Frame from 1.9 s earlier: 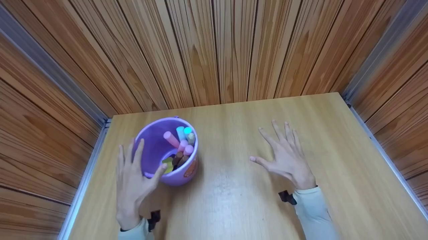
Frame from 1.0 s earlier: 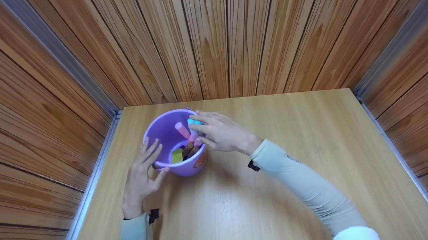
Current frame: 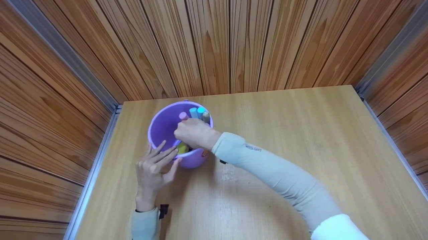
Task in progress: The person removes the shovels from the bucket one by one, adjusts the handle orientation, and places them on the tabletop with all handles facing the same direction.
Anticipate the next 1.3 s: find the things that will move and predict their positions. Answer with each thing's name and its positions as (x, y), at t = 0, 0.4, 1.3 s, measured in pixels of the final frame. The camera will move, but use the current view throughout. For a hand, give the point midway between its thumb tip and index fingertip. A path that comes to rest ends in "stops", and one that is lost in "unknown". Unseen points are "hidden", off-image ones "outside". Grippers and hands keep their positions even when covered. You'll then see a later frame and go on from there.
yellow shovel with brown handle: (183, 147) (182, 148) (186, 127)
right hand: (187, 139) (187, 140) (199, 123)

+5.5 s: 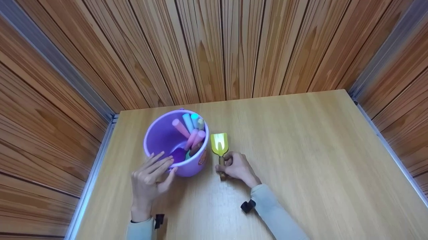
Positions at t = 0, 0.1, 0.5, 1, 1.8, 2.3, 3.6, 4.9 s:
purple square shovel with pink handle: (187, 149) (187, 149) (187, 149) (187, 149) (187, 149) (187, 149) (171, 153) (206, 132)
right hand: (223, 164) (223, 164) (224, 162) (220, 134) (182, 145) (183, 149) (184, 140) (217, 136)

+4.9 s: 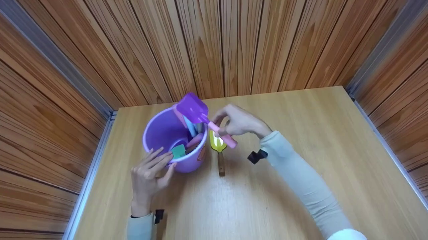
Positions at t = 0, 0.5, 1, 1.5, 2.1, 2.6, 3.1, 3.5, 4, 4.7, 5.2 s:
purple square shovel with pink handle: (207, 121) (223, 124) (235, 131) (237, 135) (238, 143) (238, 147) (239, 148) (238, 150) (239, 150) (235, 146) (235, 146)
right hand: (216, 132) (226, 137) (238, 143) (240, 145) (241, 150) (242, 155) (242, 156) (243, 157) (243, 154) (218, 124) (186, 137)

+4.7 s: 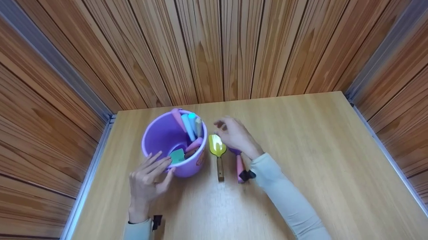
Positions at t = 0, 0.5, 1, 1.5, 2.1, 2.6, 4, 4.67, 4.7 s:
purple pointed trowel with pink handle: (193, 145) (193, 145) (193, 145) (193, 145) (197, 140) (198, 134) (219, 127) (247, 134) (248, 134)
right hand: (217, 129) (186, 142) (184, 148) (185, 153) (186, 150) (186, 140) (228, 131) (253, 138) (253, 138)

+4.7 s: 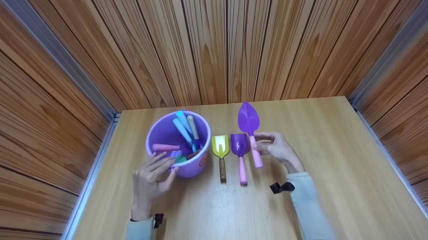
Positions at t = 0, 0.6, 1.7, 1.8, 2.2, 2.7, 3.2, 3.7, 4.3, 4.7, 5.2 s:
purple pointed trowel with pink handle: (251, 135) (260, 143) (259, 153) (259, 153) (259, 154) (260, 156) (261, 156) (261, 156) (261, 146) stops
right hand: (256, 140) (265, 149) (265, 158) (265, 157) (263, 158) (264, 162) (265, 164) (265, 162) (252, 135) (212, 128) (189, 137)

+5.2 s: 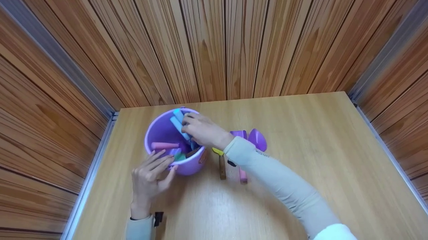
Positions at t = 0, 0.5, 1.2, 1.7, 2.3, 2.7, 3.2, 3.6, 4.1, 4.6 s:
blue trowel with beige handle: (194, 130) (194, 130) (195, 119) (201, 115) (213, 119) (222, 115) (244, 117) (261, 124) (271, 132) (274, 138)
right hand: (188, 135) (191, 142) (193, 140) (195, 131) (208, 114) (223, 116) (247, 128) (263, 135) (271, 142) (273, 149)

